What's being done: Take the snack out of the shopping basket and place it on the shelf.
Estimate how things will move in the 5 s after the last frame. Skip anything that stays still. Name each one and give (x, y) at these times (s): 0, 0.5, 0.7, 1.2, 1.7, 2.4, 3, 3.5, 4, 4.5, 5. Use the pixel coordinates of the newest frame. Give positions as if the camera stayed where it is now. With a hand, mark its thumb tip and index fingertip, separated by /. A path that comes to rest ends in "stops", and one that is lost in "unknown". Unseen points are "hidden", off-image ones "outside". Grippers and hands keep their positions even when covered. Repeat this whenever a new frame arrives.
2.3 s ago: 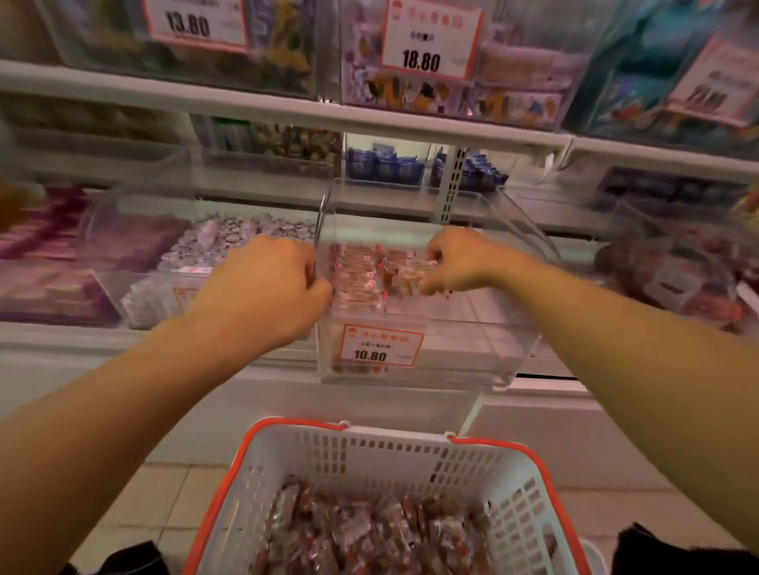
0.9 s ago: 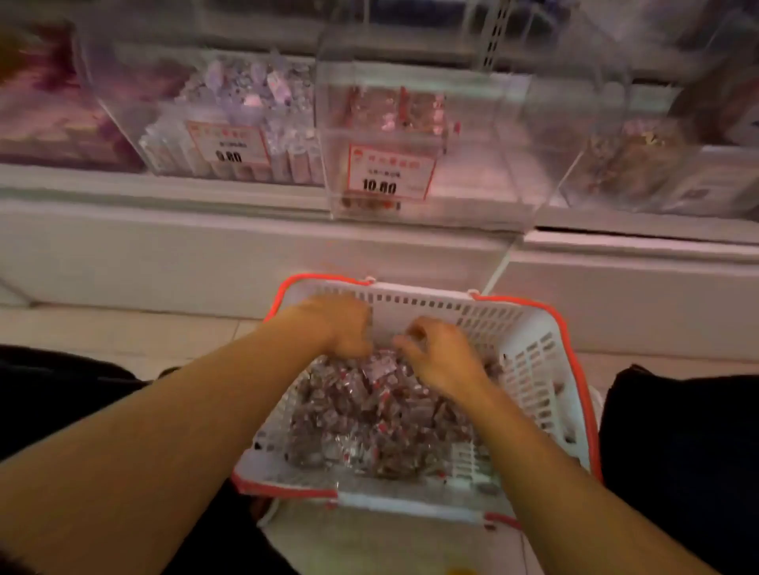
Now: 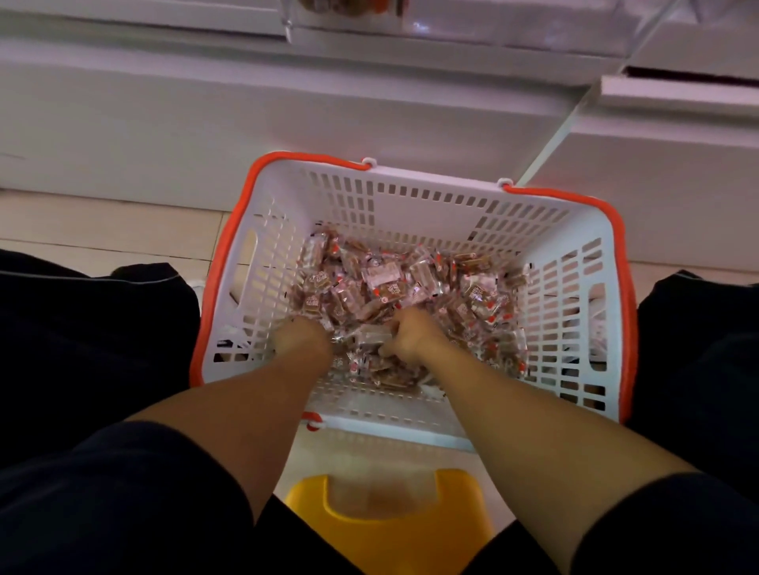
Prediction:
bunch of clear-wrapped brown snacks: hidden hidden (362, 338) (381, 299) (371, 329) (431, 268) outside hidden outside outside outside
left hand: (313, 354)/(302, 341) (311, 358)/(307, 351) (360, 347)/(358, 347) (383, 287)/(399, 301) (382, 299)/(388, 305) (430, 239)/(452, 253) outside unknown
right hand: (383, 350)/(394, 343) (431, 356)/(437, 360) (424, 332)/(425, 333) (413, 294)/(412, 292) (390, 321)/(407, 331) (448, 274)/(438, 211) (546, 54)/outside outside outside outside outside

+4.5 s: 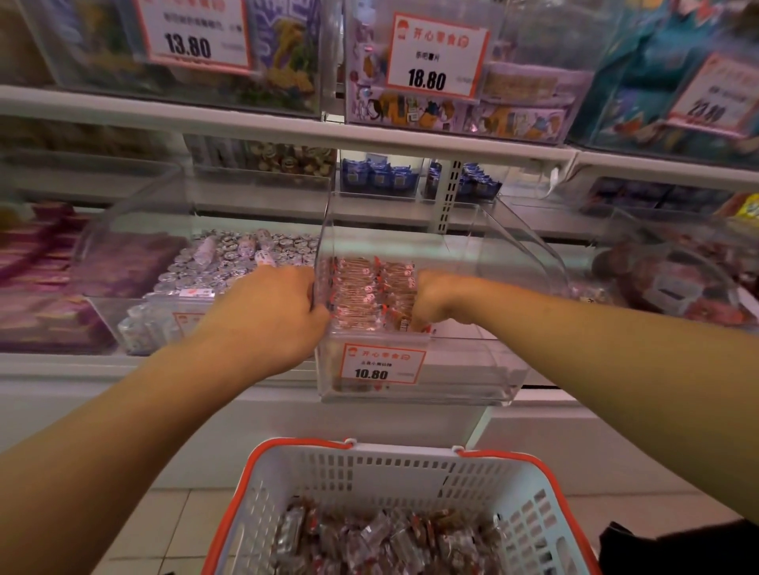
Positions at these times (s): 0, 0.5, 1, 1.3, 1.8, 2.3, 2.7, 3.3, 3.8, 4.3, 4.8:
bunch of clear-wrapped brown snacks: hidden hidden hidden hidden hidden hidden outside outside outside (406, 572) (478, 455)
left hand: (326, 290)/(305, 308) (325, 288)/(306, 307) (351, 277)/(314, 267) (376, 440)/(347, 441) outside outside outside outside (403, 554)/(430, 572) (408, 540)/(430, 547) (524, 512)/(489, 388)
right hand: (413, 330)/(410, 305) (429, 329)/(432, 311) (426, 304)/(434, 288) (441, 392)/(443, 393) outside outside outside (429, 539)/(426, 536) (403, 535)/(398, 543) (402, 537)/(400, 522) (498, 491)/(470, 435)

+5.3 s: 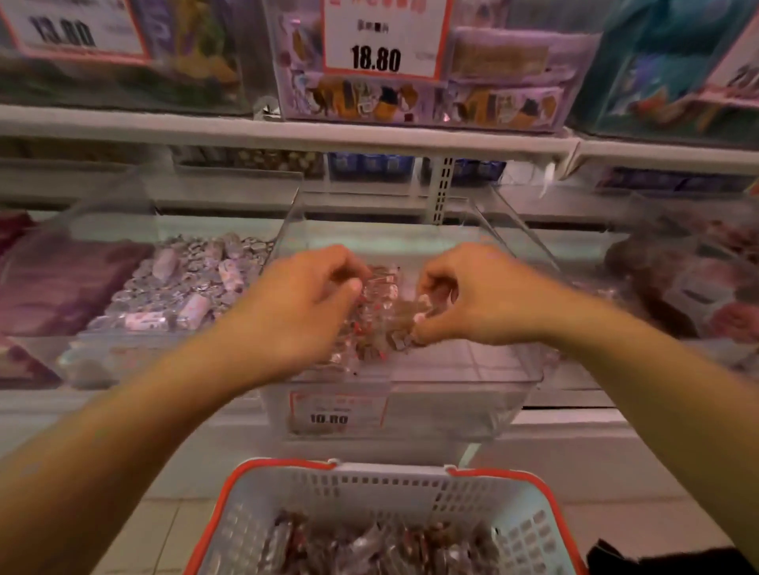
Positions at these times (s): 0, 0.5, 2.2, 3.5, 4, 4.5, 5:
bunch of clear-wrapped brown snacks: (391, 322) (375, 330) hidden hidden hidden hidden hidden
left hand: (359, 277)/(372, 274) (365, 329)/(356, 344) outside outside unknown
right hand: (407, 337)/(426, 311) (388, 367)/(399, 334) outside outside outside outside outside

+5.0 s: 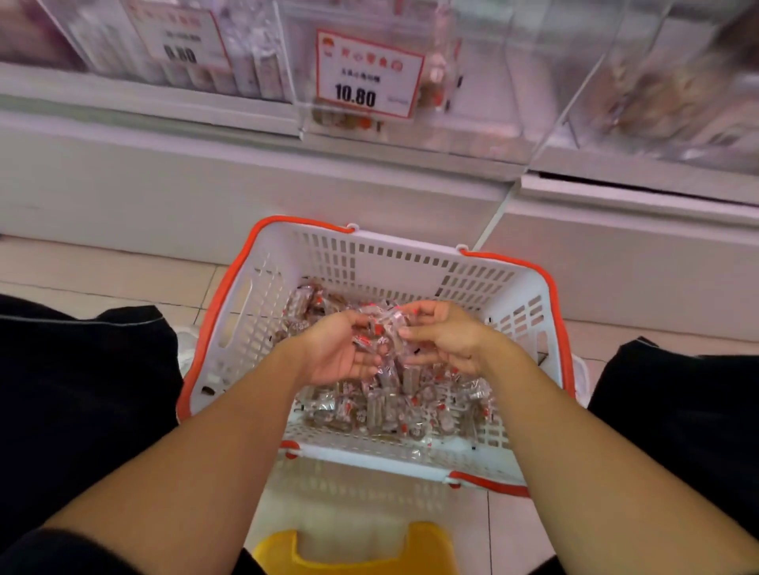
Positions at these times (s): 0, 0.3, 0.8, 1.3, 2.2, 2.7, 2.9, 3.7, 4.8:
bunch of clear-wrapped brown snacks: (382, 336) (392, 325) (400, 315) (383, 318) (469, 158) outside outside (423, 60) (423, 72)
left hand: (369, 322)/(387, 339) (382, 312)/(404, 320) (398, 310)/(405, 307) (372, 282)/(401, 304) (462, 99)/(463, 122) outside outside (415, 75)/(407, 46) (398, 88)/(396, 54)
right hand: (399, 339)/(394, 321) (413, 334)/(403, 302) (411, 328)/(411, 272) (382, 331)/(379, 285) (453, 181)/(465, 131) outside outside (433, 93)/(437, 41) (435, 98)/(468, 45)

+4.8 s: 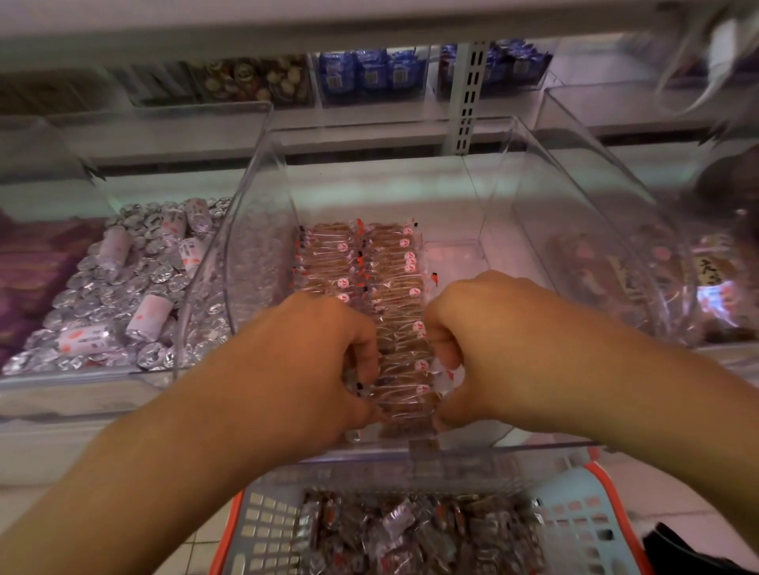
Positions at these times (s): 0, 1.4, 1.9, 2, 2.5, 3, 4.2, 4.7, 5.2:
bunch of clear-wrapped brown snacks: (404, 385) (415, 432) hidden hidden hidden hidden hidden hidden hidden
left hand: (378, 415)/(368, 376) outside outside outside outside outside outside (496, 555)/outside outside
right hand: (428, 439)/(455, 375) outside outside outside outside outside outside outside outside

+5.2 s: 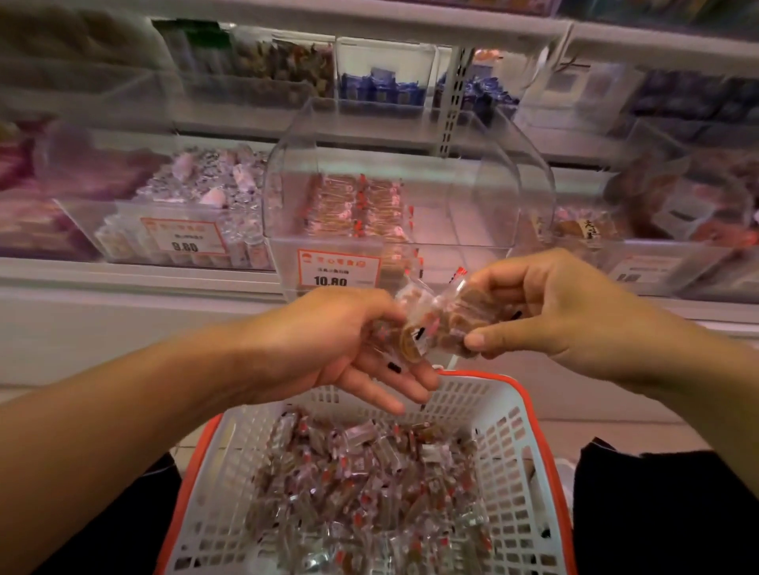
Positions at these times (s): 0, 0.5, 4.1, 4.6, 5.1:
bunch of clear-wrapped brown snacks: (433, 324) (423, 320) (388, 263) (385, 257) (381, 251)
left hand: (405, 301)/(433, 340) (415, 277)/(436, 324) (392, 268)/(385, 252) unknown
right hand: (471, 349)/(450, 316) (461, 355)/(445, 306) (386, 280)/(400, 241) unknown

